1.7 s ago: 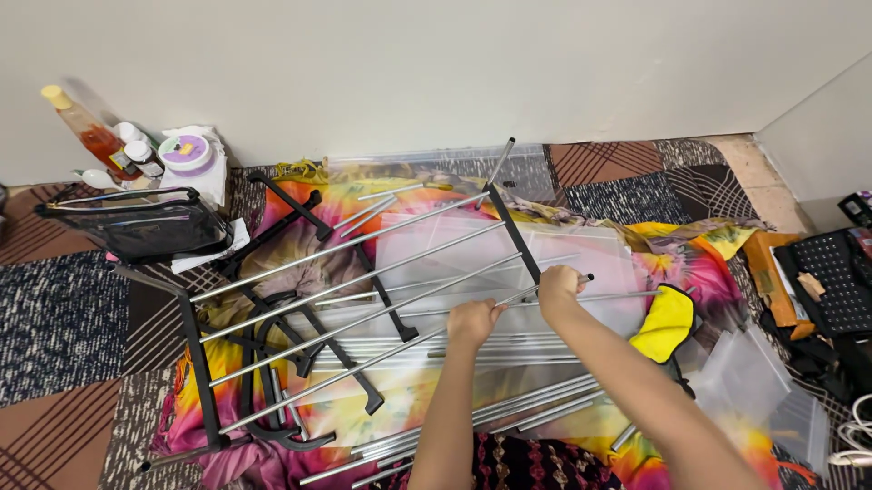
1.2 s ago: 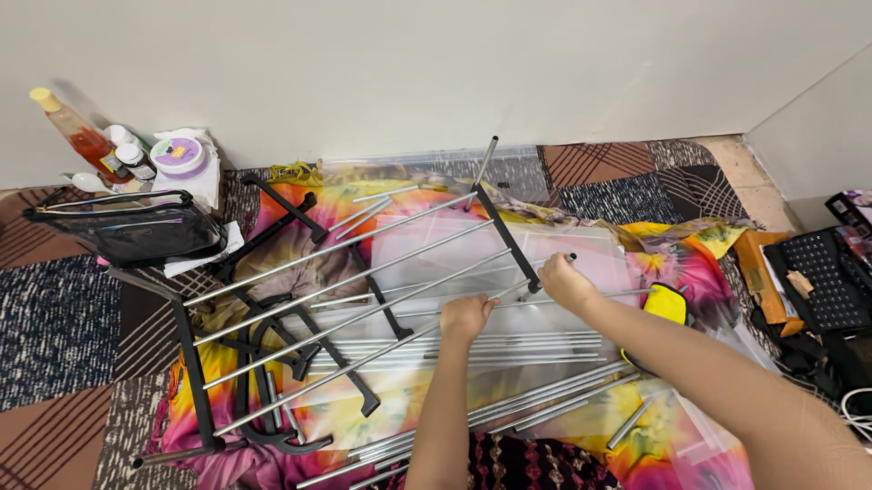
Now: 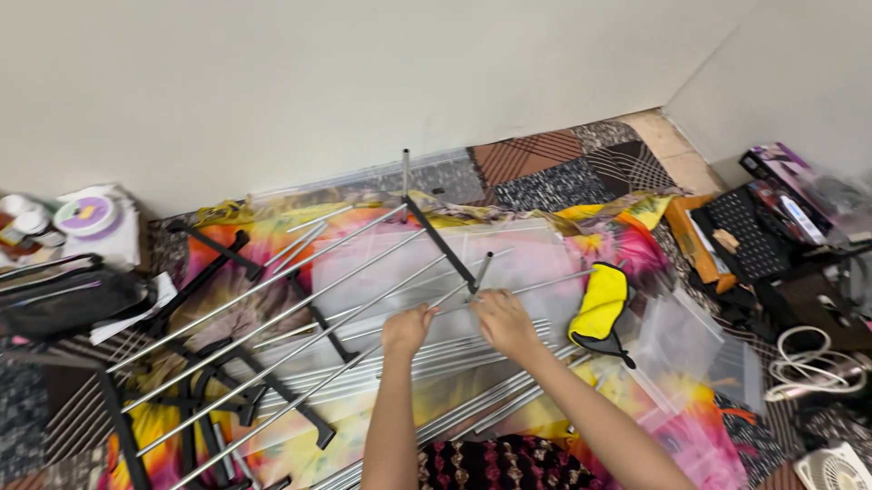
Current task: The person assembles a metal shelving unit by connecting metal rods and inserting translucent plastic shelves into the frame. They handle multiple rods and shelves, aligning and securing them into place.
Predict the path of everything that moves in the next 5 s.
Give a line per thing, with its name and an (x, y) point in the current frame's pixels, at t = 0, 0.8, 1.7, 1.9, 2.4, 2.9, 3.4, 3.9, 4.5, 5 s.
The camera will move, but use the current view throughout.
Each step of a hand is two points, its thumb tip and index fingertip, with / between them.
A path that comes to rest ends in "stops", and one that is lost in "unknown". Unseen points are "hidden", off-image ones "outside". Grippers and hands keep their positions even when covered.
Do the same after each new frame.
translucent plastic panel: (677, 336) (684, 343) (640, 315) (597, 292) (565, 285) (510, 306) (519, 373) (471, 390) (382, 387) (398, 363)
yellow and grey cloth: (601, 308) (601, 308) (601, 308) (601, 308) (605, 297) (620, 257) (466, 237) (382, 303) (414, 319) (458, 258)
left hand: (436, 308)/(427, 313) (536, 341)/(532, 312) (585, 311)/(579, 304) (556, 278)/(580, 265) (530, 272)/(537, 243) (475, 298)/(471, 256) (442, 362)/(453, 308) (387, 362)/(422, 304) (319, 392)/(351, 307) (391, 372)/(403, 306)
right hand: (484, 322)/(477, 303) (674, 373)/(715, 394) (674, 324)/(674, 316) (640, 312)/(632, 304) (579, 345)/(583, 317) (657, 273)/(638, 256) (462, 303)/(469, 257) (400, 356)/(381, 305) (419, 409)/(403, 366) (431, 324)/(421, 287)

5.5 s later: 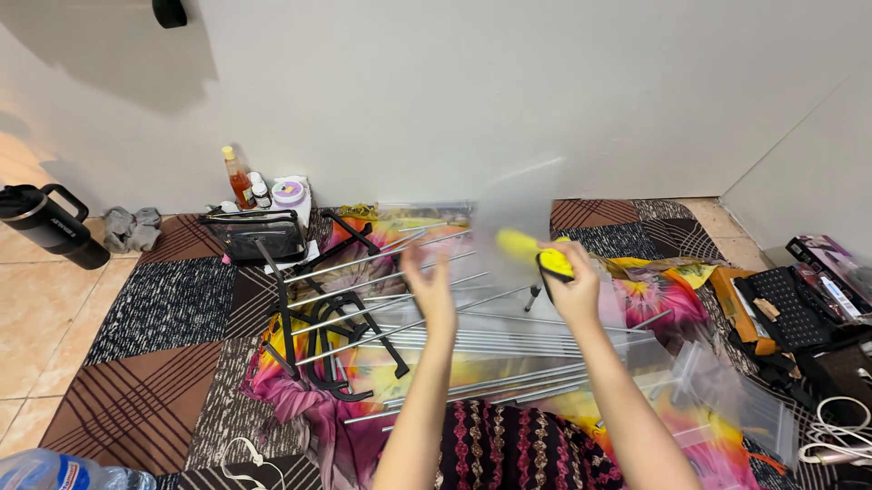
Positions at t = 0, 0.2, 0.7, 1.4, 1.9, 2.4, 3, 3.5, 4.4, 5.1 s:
translucent plastic panel: (515, 225) (518, 240) (452, 240) (450, 244) (509, 279) (502, 258) (475, 277) (454, 270) (450, 275) (452, 279)
yellow and grey cloth: (537, 255) (499, 267) (516, 252) (555, 236) (507, 239) (522, 236) (574, 281) (554, 330) stops
left hand: (444, 255)/(412, 243) (490, 261)/(463, 232) (451, 271)/(469, 242) (448, 275)/(432, 238) (496, 308)/(499, 272) (479, 308)/(498, 278) (450, 275)/(463, 257) (419, 273)/(428, 254) (413, 274)/(417, 256) (416, 275)/(417, 261)
right hand: (543, 269)/(546, 250) (511, 311)/(490, 287) (505, 273)/(518, 243) (569, 255)/(581, 253) (503, 231)/(503, 210) (512, 234)/(522, 213) (569, 270)/(586, 258) (558, 298)/(567, 267) (522, 304)/(531, 286) (518, 320)/(510, 301)

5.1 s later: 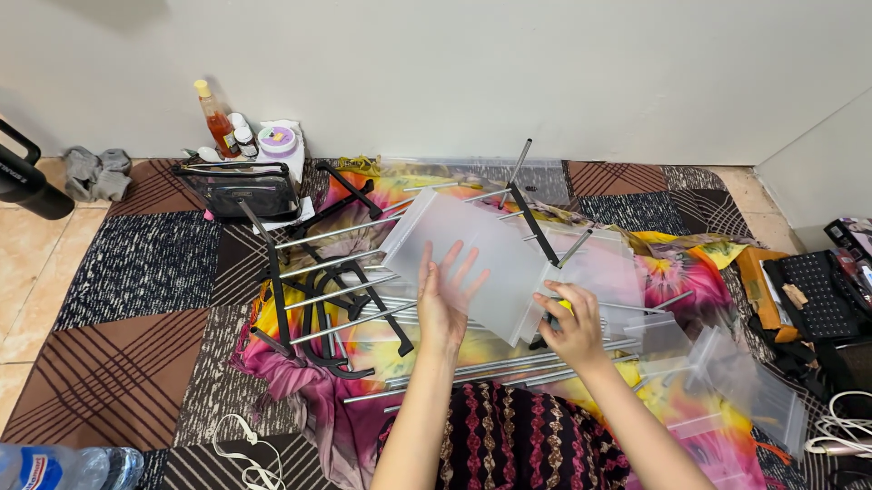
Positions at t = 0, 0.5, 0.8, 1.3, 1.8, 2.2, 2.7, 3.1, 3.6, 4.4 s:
metal rod rack frame with black ends: (406, 267) (406, 267) (406, 267) (406, 267) (406, 261) (410, 259) (408, 260) (398, 275) (399, 270) (404, 288)
translucent plastic panel: (470, 267) (487, 250) (576, 222) (584, 207) (568, 204) (577, 188) (577, 161) (584, 166) (576, 180) (572, 216)
left hand: (429, 261)/(429, 241) (477, 245)/(460, 234) (529, 232)/(522, 219) (572, 243)/(571, 229) (572, 235)/(574, 228) (579, 239)/(581, 229) (580, 244)/(572, 230) (560, 222)/(561, 214) (506, 245)/(501, 232) (497, 288)/(495, 288)
right hand: (543, 316)/(538, 297) (542, 291)/(539, 276) (614, 251)/(613, 245) (623, 198)/(625, 194) (607, 194)/(606, 193) (605, 194)/(604, 192) (600, 202)/(600, 202) (601, 211)/(601, 210) (599, 210)/(607, 200) (572, 171)/(581, 151)

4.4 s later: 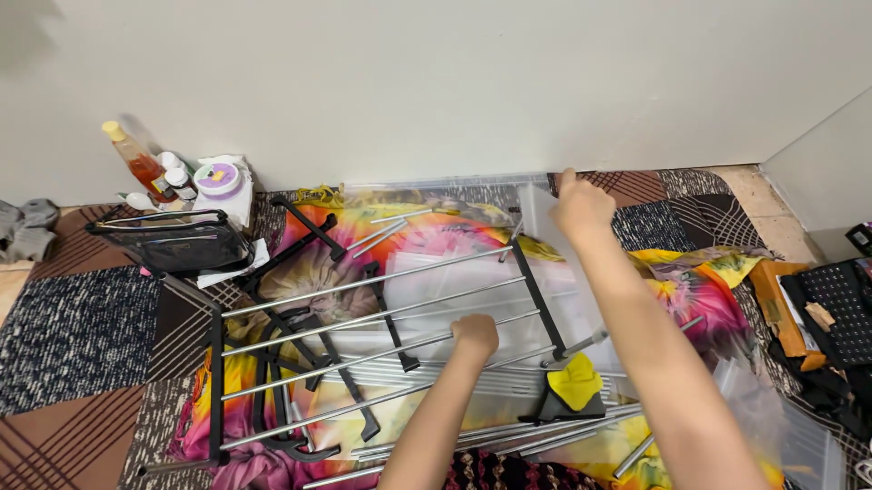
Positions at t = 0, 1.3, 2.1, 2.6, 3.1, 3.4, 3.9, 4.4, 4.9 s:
translucent plastic panel: (565, 259) (614, 243) (598, 254) (595, 264) (604, 268) (590, 276) (579, 283) stops
left hand: (486, 334)/(485, 332) (545, 211)/(540, 187) (536, 218)/(532, 191) (522, 200)/(526, 190) (547, 187)/(546, 188) (541, 201)/(537, 201) (529, 213)/(529, 213) (531, 208)/(542, 207) (534, 200)/(541, 202)
right hand: (563, 205)/(572, 182) (607, 161)/(606, 145) (568, 170)/(571, 152) (658, 320)/(671, 308) (613, 343)/(625, 345) (601, 347)/(611, 353) (588, 354)/(596, 352) (597, 353)/(619, 348) (606, 353)/(610, 344)

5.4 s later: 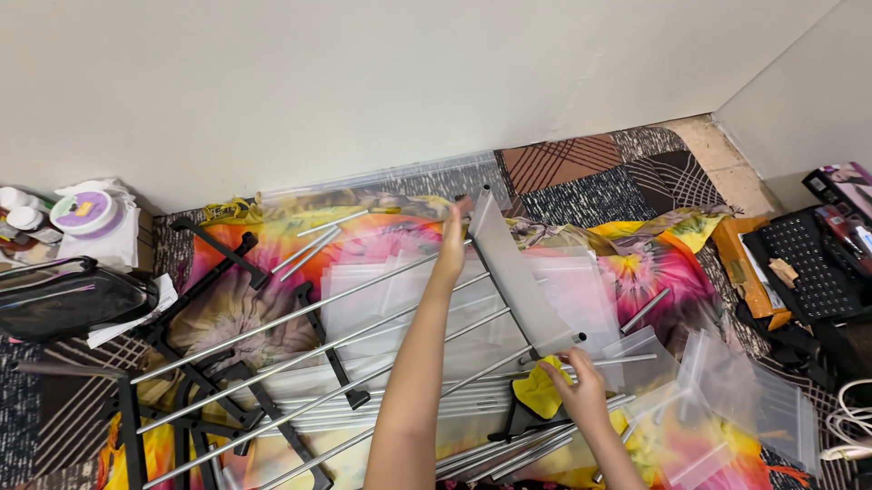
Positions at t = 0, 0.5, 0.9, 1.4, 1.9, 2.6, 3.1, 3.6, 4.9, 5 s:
metal rod rack frame with black ends: (319, 372) (320, 377) (316, 376) (315, 379) (313, 383) (326, 372) (350, 345) (367, 323) (422, 322) (421, 323)
translucent plastic panel: (523, 275) (522, 284) (523, 281) (522, 283) (521, 284) (520, 274) (509, 207) (618, 248) stops
left hand: (451, 207)/(470, 199) (475, 213)/(479, 203) (472, 191)/(482, 192) (477, 214)/(478, 200) (475, 215)/(469, 202) (441, 264)/(438, 251) (382, 416)/(367, 387) (383, 385)/(388, 353) (423, 365)/(428, 360) (424, 366)/(427, 362)
right hand: (545, 363)/(557, 355) (543, 361)/(550, 352) (547, 361)/(549, 348) (547, 364)/(550, 356) (544, 363)/(549, 355) (536, 353)/(544, 342) (537, 274)/(543, 275) (527, 282)/(531, 280) (511, 333)/(508, 335) (544, 350)/(544, 353)

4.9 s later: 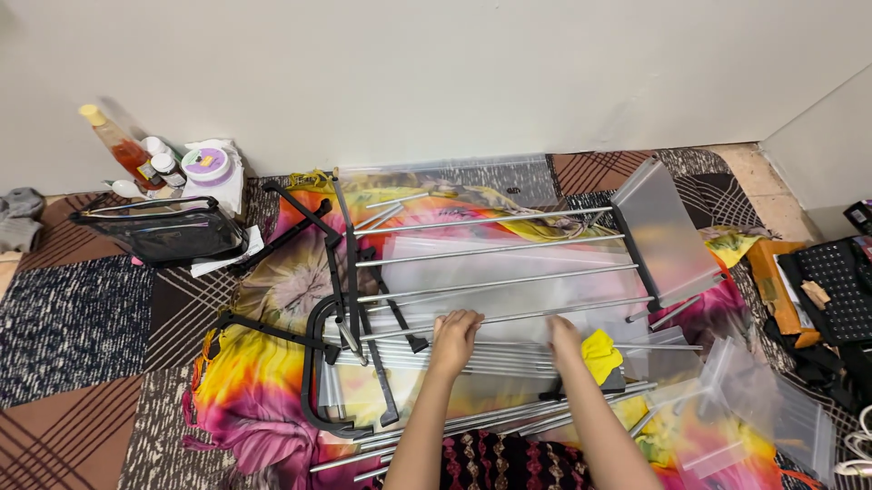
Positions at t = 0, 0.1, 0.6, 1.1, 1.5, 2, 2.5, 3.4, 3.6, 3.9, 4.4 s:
metal rod rack frame with black ends: (497, 272) (495, 274) (501, 322) (494, 328) stops
yellow and grey cloth: (599, 359) (599, 359) (599, 359) (599, 359) (599, 359) (599, 359) (599, 359) (432, 330) (471, 314) (438, 320) (419, 313)
translucent plastic panel: (670, 359) (670, 359) (625, 315) (574, 329) (548, 311) (550, 327) (504, 313) (460, 295) (453, 308) (451, 295) (458, 300)
left hand: (476, 324)/(481, 321) (476, 325)/(479, 322) (509, 355)/(500, 353) (485, 344)/(481, 321) (485, 344)/(493, 336) (490, 342)/(490, 336) (443, 334)/(444, 318) (418, 345)/(403, 318) stops
right hand: (551, 315)/(547, 317) (582, 333)/(581, 337) (668, 327)/(661, 307) (626, 332)/(610, 311) (617, 320)/(599, 310) (600, 322)/(582, 317) (619, 322)/(605, 316) (451, 341)/(428, 324) (478, 317)/(459, 302) (435, 350)/(424, 323) (427, 341)/(408, 321)

